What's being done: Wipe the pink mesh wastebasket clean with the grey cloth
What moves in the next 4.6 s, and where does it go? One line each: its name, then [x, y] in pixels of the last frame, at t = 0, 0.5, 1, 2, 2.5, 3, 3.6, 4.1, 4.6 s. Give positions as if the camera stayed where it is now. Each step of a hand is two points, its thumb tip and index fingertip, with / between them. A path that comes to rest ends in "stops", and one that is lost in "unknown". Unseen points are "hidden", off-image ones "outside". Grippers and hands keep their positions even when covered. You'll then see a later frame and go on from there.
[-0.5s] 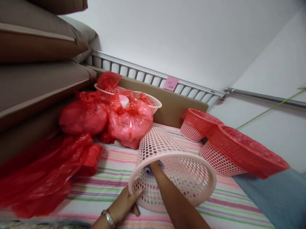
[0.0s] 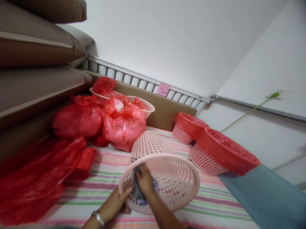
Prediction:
grey cloth: [139, 189] [136, 193] [143, 173] [136, 194] [138, 189] [143, 174] [135, 194] [139, 181] [140, 180]
left hand: [133, 185]/[134, 183] [133, 185]/[133, 182] [133, 185]/[135, 186] [132, 186]/[134, 181] [131, 182]/[132, 188] [134, 186]/[137, 189] [134, 186]/[135, 179] [132, 185]/[135, 186] [133, 186]/[135, 187]
right hand: [138, 171]/[136, 165] [138, 193]/[134, 179] [139, 156]/[137, 153] [138, 200]/[133, 186] [138, 172]/[137, 164] [137, 158]/[137, 155] [137, 194]/[134, 181] [137, 160]/[136, 158] [137, 160]/[137, 157]

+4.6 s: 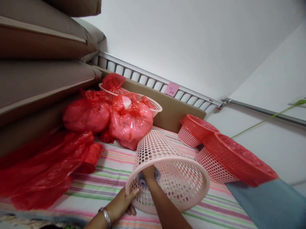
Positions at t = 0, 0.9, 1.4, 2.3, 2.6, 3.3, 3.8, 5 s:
grey cloth: [144, 179] [140, 190] [145, 171] [140, 196] [144, 194] [149, 172] [144, 190] [148, 176]
left hand: [139, 186]/[140, 186] [138, 185]/[137, 179] [137, 185]/[139, 187] [140, 192]/[144, 188] [143, 186]/[143, 183] [140, 184]/[141, 190] [142, 188]/[142, 186] [142, 188]/[142, 195]
right hand: [142, 159]/[142, 156] [141, 171]/[139, 164] [143, 152]/[140, 150] [139, 205]/[140, 191] [146, 184]/[145, 173] [147, 155]/[145, 153] [145, 178]/[144, 170] [146, 158]/[144, 155]

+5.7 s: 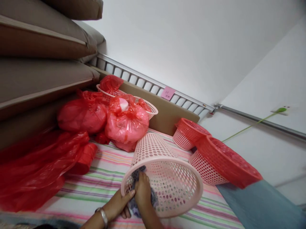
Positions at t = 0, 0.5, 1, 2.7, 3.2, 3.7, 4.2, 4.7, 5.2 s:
grey cloth: [137, 193] [141, 175] [139, 180] [130, 195] [135, 185] [133, 189] [131, 193] [134, 186] [139, 174]
left hand: [136, 188]/[136, 188] [135, 188]/[136, 196] [132, 187]/[132, 183] [134, 194]/[135, 183] [134, 189]/[134, 190] [134, 191]/[134, 196] [134, 193]/[135, 183] [134, 188]/[135, 193] [132, 190]/[132, 190]
right hand: [141, 180]/[138, 172] [140, 156]/[138, 156] [140, 163]/[139, 159] [132, 196]/[132, 182] [137, 166]/[135, 162] unknown

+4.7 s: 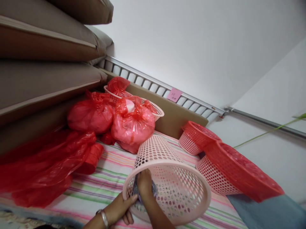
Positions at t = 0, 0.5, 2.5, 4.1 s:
grey cloth: [139, 190] [144, 177] hidden [139, 188]
left hand: [140, 193]/[140, 198] [138, 194]/[137, 194] [138, 196]/[138, 190] [136, 191]/[136, 196]
right hand: [142, 171]/[139, 166] [142, 158]/[141, 156] unknown

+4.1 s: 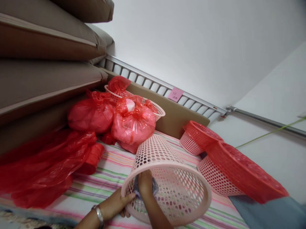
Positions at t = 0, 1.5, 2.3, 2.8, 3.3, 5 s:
grey cloth: [140, 188] [140, 187] [139, 191] [145, 177] [139, 190] [140, 188]
left hand: [137, 192]/[137, 197] [139, 195]/[139, 196] [138, 191]/[138, 188] [138, 194]/[138, 196] [137, 194]/[138, 194] [138, 197]/[139, 199]
right hand: [142, 173]/[140, 166] [143, 170]/[141, 165] [143, 175]/[140, 170] [139, 165]/[142, 161] [143, 175]/[141, 169] [141, 170]/[140, 167]

